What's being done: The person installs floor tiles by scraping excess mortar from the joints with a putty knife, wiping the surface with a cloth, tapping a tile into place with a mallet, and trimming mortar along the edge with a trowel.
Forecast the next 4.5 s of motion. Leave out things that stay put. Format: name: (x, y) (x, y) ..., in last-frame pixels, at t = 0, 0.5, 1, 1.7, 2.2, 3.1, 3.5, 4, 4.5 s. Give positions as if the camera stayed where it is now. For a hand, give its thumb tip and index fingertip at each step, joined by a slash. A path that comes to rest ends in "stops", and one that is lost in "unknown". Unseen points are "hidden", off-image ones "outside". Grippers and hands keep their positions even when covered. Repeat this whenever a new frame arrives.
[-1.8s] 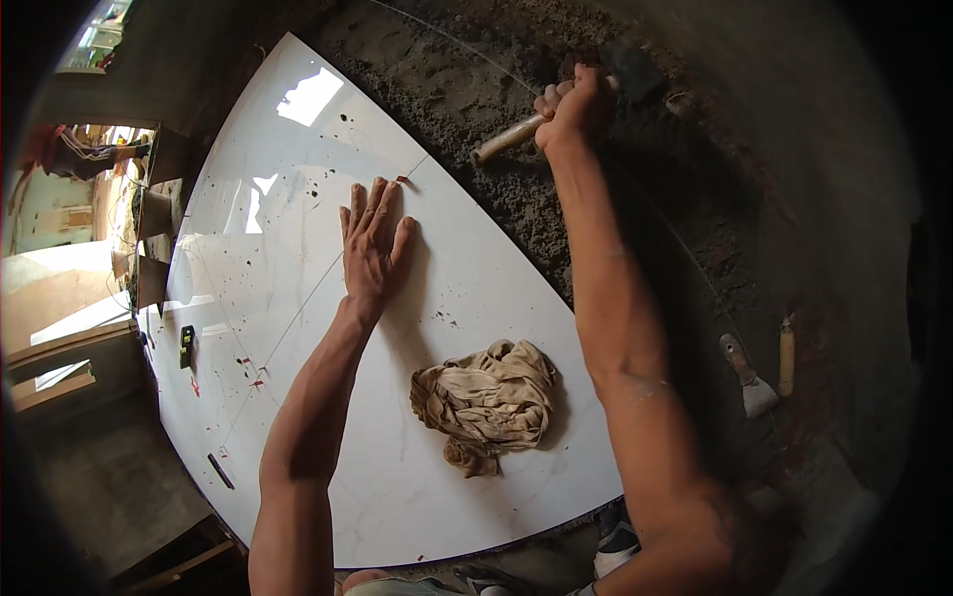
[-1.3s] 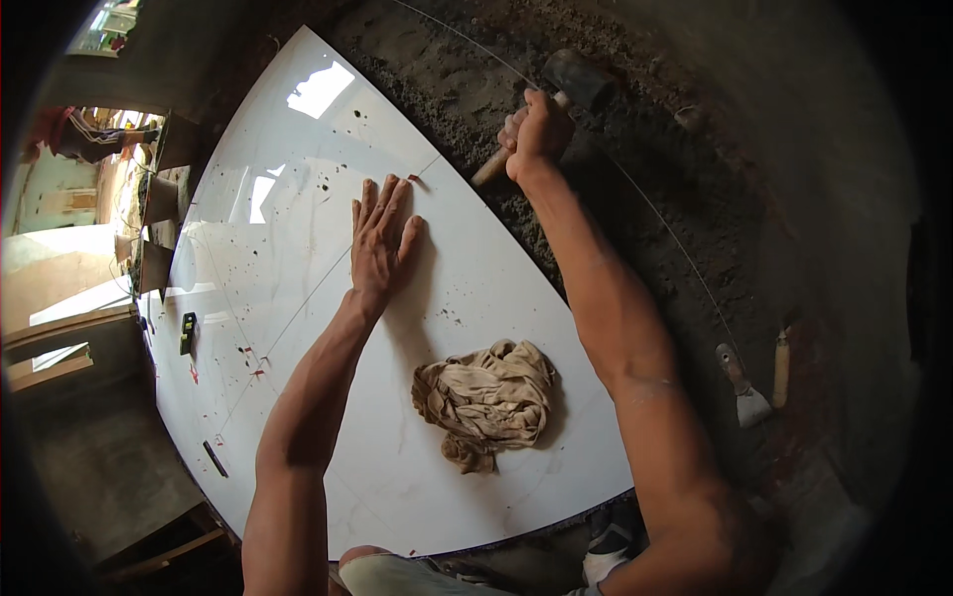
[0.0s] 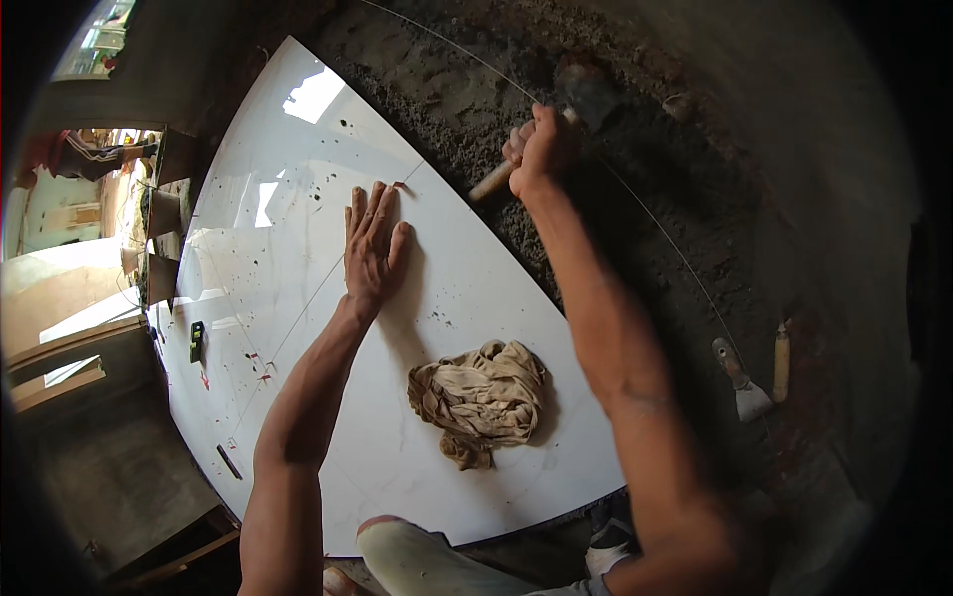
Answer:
rubber mallet with wooden handle: (551, 131) (551, 129) (535, 118) (704, 384) (748, 385) (454, 180) (510, 197) (571, 251) (614, 228)
left hand: (402, 216)/(388, 178) (404, 216)/(390, 177) (403, 217)/(390, 179) (465, 203)/(441, 172) (447, 172)/(416, 153) (424, 210)/(390, 185) (426, 209)/(392, 185) (452, 195)/(423, 158) (455, 188)/(427, 158)
right hand: (542, 99)/(545, 125) (552, 89)/(558, 116) (527, 93)/(532, 117) (710, 267)/(717, 314) (739, 258)/(737, 300) (461, 167)/(483, 156) (512, 155)/(525, 156) (595, 159)/(604, 186) (662, 111)/(664, 153)

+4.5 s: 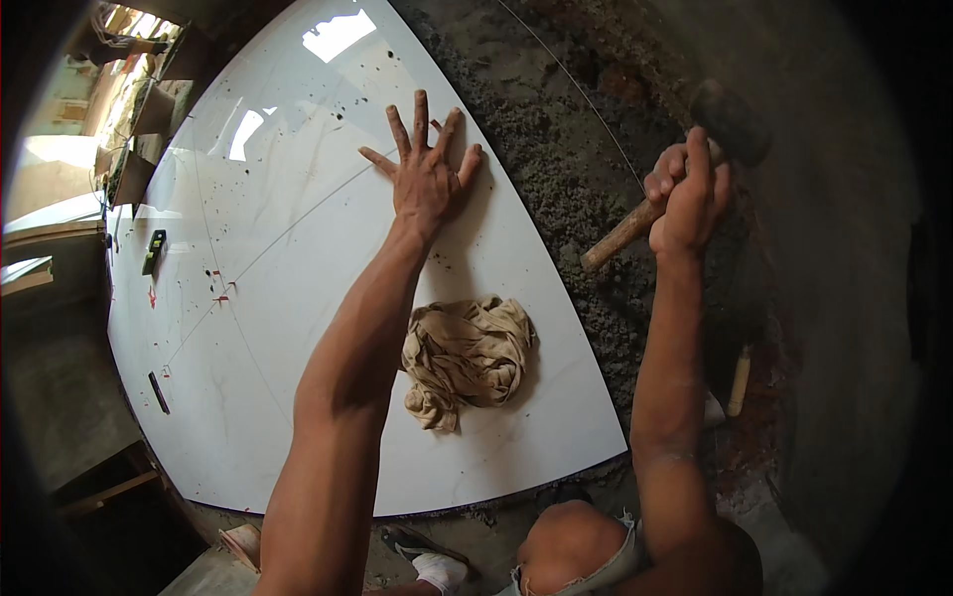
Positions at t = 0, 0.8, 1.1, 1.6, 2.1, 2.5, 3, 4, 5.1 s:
rubber mallet with wooden handle: (682, 179) (712, 310) (782, 365) (767, 389) stops
pointed trowel with yellow handle: (744, 355) (744, 355) (744, 355) (753, 318) (635, 304) (632, 311) (524, 133) (519, 177) (629, 296)
crumpled beige cloth: (466, 358) (424, 397) (416, 387) stops
left hand: (476, 145)/(457, 110) (437, 373)/(440, 354) (409, 384)/(409, 385) (445, 385)/(440, 369) (490, 360)/(472, 327) (491, 320)/(458, 280) (509, 301)/(446, 231) (512, 295)/(444, 228) (522, 275)/(502, 219)
right hand: (697, 125)/(689, 158) (704, 307)/(721, 283) (768, 367)/(786, 351) (741, 337)/(752, 333) (624, 349)/(637, 342) (628, 321)/(634, 330) (517, 162)/(541, 143) (503, 205)/(535, 181) (604, 321)/(615, 300)

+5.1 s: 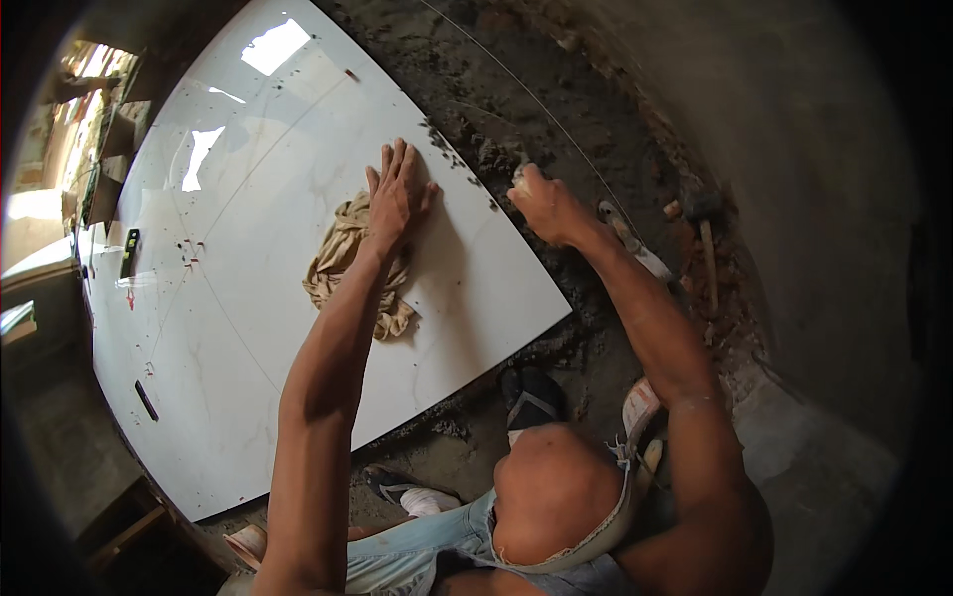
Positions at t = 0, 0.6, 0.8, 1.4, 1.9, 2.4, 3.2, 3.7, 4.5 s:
pointed trowel with yellow handle: (509, 161) (526, 234) (534, 242) (587, 301) (583, 339) (421, 67) (465, 153) (633, 383) (525, 231)
left hand: (428, 183)/(404, 144) (499, 224)/(480, 180) (507, 242)/(494, 196) (519, 291)/(518, 246) (494, 213)/(449, 186) (480, 237)/(450, 198) (461, 219)/(419, 180) (410, 100)/(361, 89) (345, 477)/(339, 467)
right hand: (502, 196)/(510, 181) (530, 279)/(542, 264) (540, 287)/(550, 274) (563, 341)/(576, 326) (593, 364)/(605, 351) (427, 67)/(450, 83) (477, 172)/(508, 178) (638, 423)/(652, 417) (525, 280)/(538, 278)

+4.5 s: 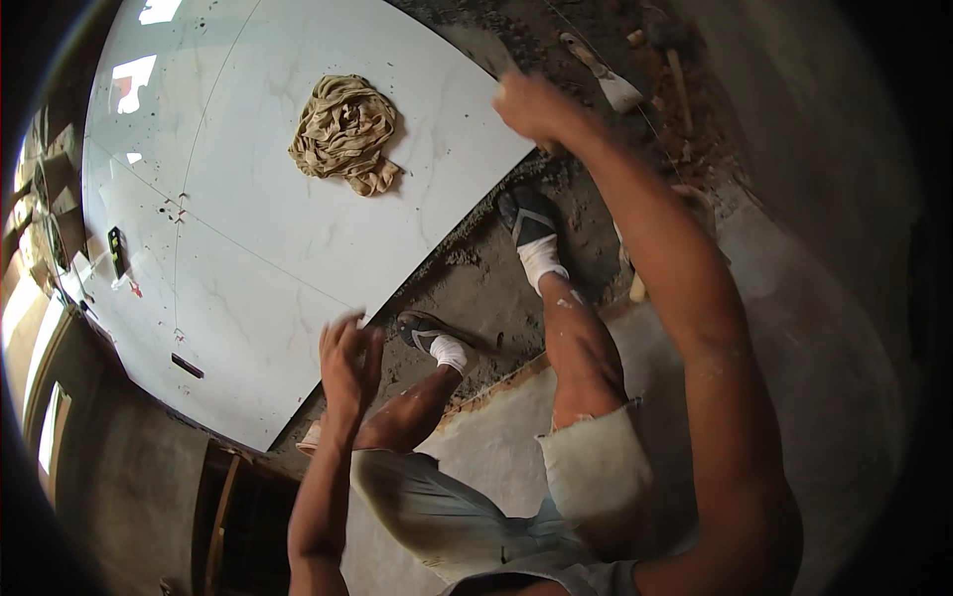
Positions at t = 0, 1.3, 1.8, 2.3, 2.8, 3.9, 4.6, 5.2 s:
pointed trowel with yellow handle: (491, 63) (432, 279) (376, 360) (452, 225) (488, 162) (404, 220) (399, 297) (398, 320)
left hand: (378, 333)/(370, 326) (399, 499)/(388, 479) (352, 498)/(346, 478) (342, 498)/(338, 481) (354, 500)/(351, 484) (332, 492)/(328, 474) (309, 490)/(305, 473) (303, 493)/(302, 476)
right hand: (500, 108)/(512, 104) (412, 281)/(408, 294) (356, 370)/(355, 373) (388, 250)/(406, 245) (440, 181)/(461, 183) (376, 254)/(398, 248) (352, 306)/(369, 307) (352, 327)/(368, 326)

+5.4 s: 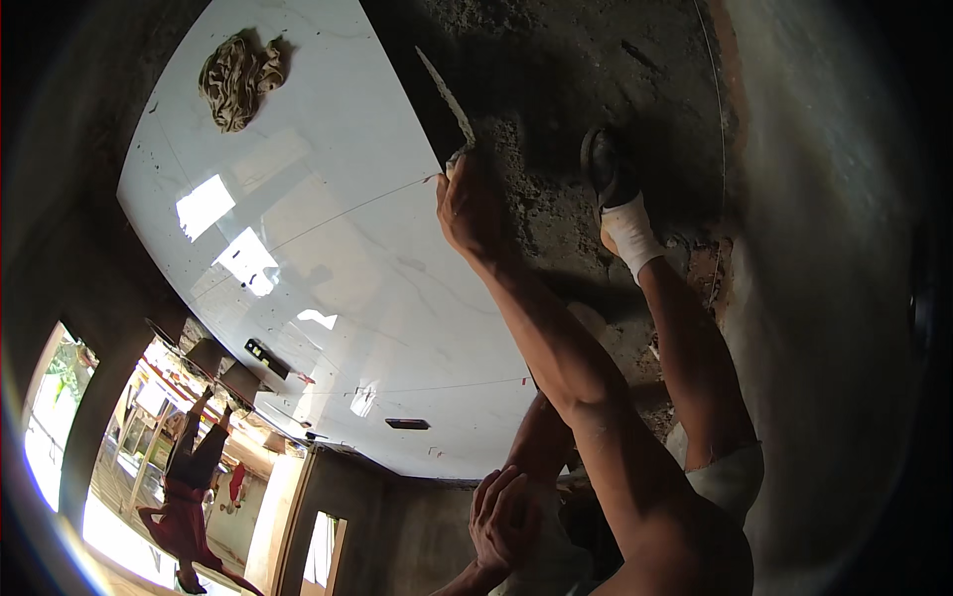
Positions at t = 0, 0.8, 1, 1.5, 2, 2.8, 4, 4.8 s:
pointed trowel with yellow handle: (454, 116) (452, 103) (426, 119) (414, 85) (409, 35) outside outside outside
left hand: (535, 500)/(523, 472) (538, 499)/(525, 471) (544, 499)/(533, 471) (546, 497)/(536, 468) (549, 495)/(539, 467) (548, 488)/(536, 468) (589, 466)/(572, 449) (270, 74)/(232, 82)
right hand: (446, 181)/(470, 155) (434, 171)/(461, 149) (415, 174)/(435, 146) (398, 132)/(416, 106) (389, 95)/(408, 68) (359, 49)/(366, 23) (317, 24)/outside outside

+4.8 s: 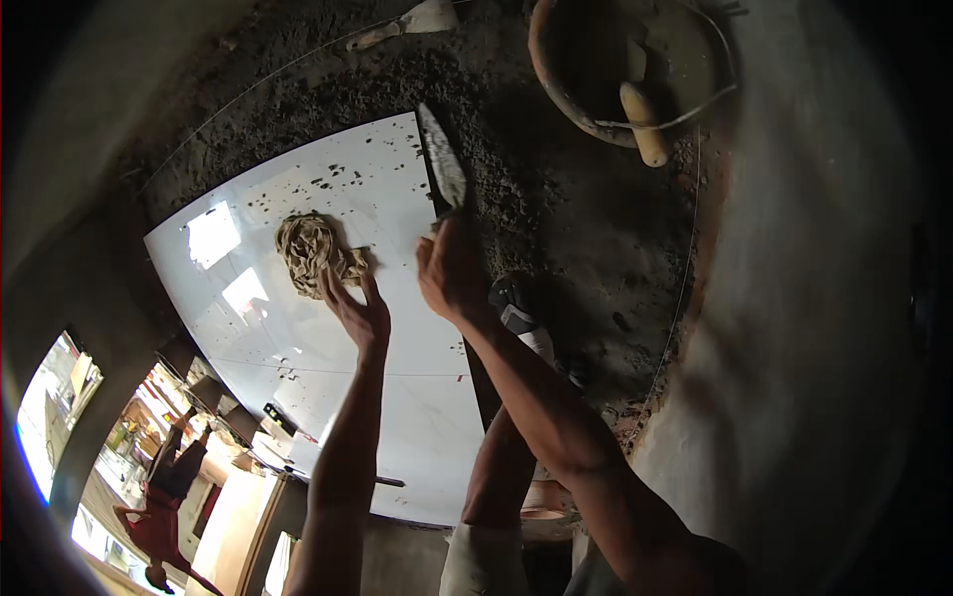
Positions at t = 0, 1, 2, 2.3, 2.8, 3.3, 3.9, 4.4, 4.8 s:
pointed trowel with yellow handle: (445, 176) (694, 224) (678, 187) (678, 187) (678, 187) (678, 187) hidden hidden hidden
crumpled beige cloth: (317, 255) (365, 167) (382, 159) (332, 386) (431, 306) (429, 324) (212, 104) (315, 162) (303, 219)
left hand: (366, 270)/(328, 259) (387, 161)/(354, 167) (501, 473)/(490, 464) (611, 519)/(590, 510) (620, 533)/(608, 523) (603, 535)/(594, 528) (495, 498)/(487, 493) (450, 489)/(443, 489) (476, 480)/(473, 476)
right hand: (423, 235)/(444, 214) (696, 300)/(695, 270) (295, 201)/(308, 147) (319, 433)/(297, 400) (433, 317)/(413, 332) (441, 373)/(399, 367) (189, 136)/(175, 127) (315, 181)/(298, 175) (295, 258)/(284, 266)

